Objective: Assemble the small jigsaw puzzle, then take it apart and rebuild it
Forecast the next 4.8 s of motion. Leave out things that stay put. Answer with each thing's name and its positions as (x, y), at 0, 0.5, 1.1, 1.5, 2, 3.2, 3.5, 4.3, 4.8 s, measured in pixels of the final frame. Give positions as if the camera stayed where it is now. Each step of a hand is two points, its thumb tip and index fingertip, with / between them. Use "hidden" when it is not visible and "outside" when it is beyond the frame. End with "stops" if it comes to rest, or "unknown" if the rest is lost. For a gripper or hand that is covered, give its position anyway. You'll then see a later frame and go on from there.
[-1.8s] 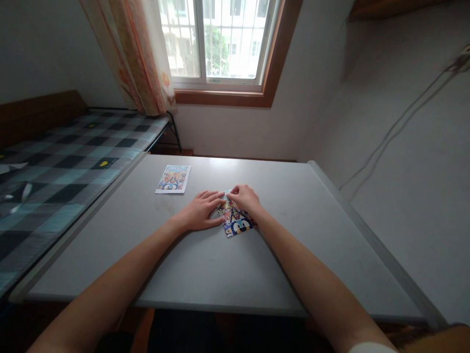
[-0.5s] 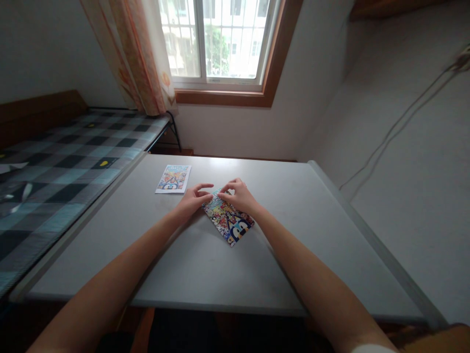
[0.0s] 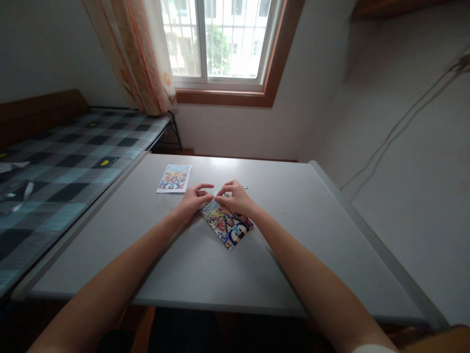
left hand: (217, 197)/(215, 187) (221, 204)/(219, 190) (220, 205)/(220, 189) (220, 205)/(218, 190) (219, 203)/(216, 186) (217, 199)/(216, 189) (216, 196)/(215, 189) stops

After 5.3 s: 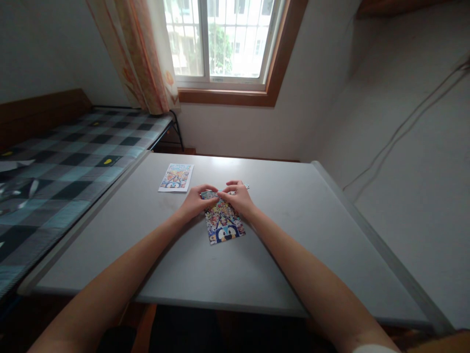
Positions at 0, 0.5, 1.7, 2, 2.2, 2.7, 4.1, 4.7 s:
left hand: (220, 199)/(218, 194) (220, 200)/(219, 194) (219, 202)/(219, 194) (220, 200)/(218, 193) (218, 200)/(218, 196) (217, 198)/(218, 188) (222, 211)/(230, 203) (222, 210)/(229, 197)
right hand: (218, 193)/(220, 194) (217, 194)/(219, 196) (218, 194)/(220, 197) (217, 194)/(218, 196) (217, 196)/(218, 198) (218, 197)/(218, 197) (225, 195)/(227, 195) (227, 195)/(228, 195)

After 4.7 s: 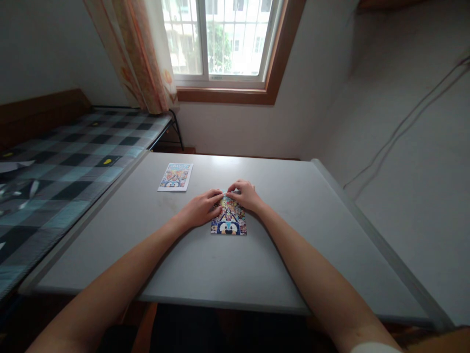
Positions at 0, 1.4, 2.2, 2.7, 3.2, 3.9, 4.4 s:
small light blue puzzle piece: hidden hidden hidden hidden (234, 183) (238, 182) (228, 191)
right hand: (227, 194)/(228, 194) (227, 193)/(225, 195) (228, 193)/(224, 195) (228, 192)/(223, 194) (234, 184)/(232, 184) (239, 182)/(237, 180) (230, 190)/(227, 190)

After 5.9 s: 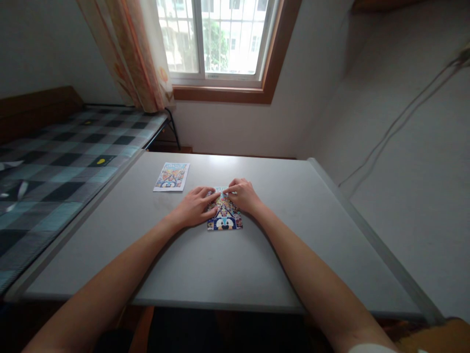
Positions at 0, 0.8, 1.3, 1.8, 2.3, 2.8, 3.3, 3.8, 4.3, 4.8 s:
small light blue puzzle piece: hidden hidden hidden (243, 184) (244, 184) (242, 182) (239, 181) (234, 184) (231, 187) (231, 188)
left hand: (218, 209)/(223, 195) (218, 209)/(223, 198) (219, 209)/(223, 193) (221, 210)/(227, 190) (223, 212)/(227, 191) (212, 198)/(213, 187) (222, 213)/(221, 193) (224, 218)/(222, 192) unknown
right hand: (227, 193)/(222, 194) (242, 185)/(233, 185) (241, 185)/(232, 186) (254, 180)/(246, 177) (242, 185)/(244, 183) (241, 185)/(240, 180) (237, 181)/(238, 180) (234, 184)/(234, 183) (232, 189)/(229, 190) (231, 190)/(229, 190)

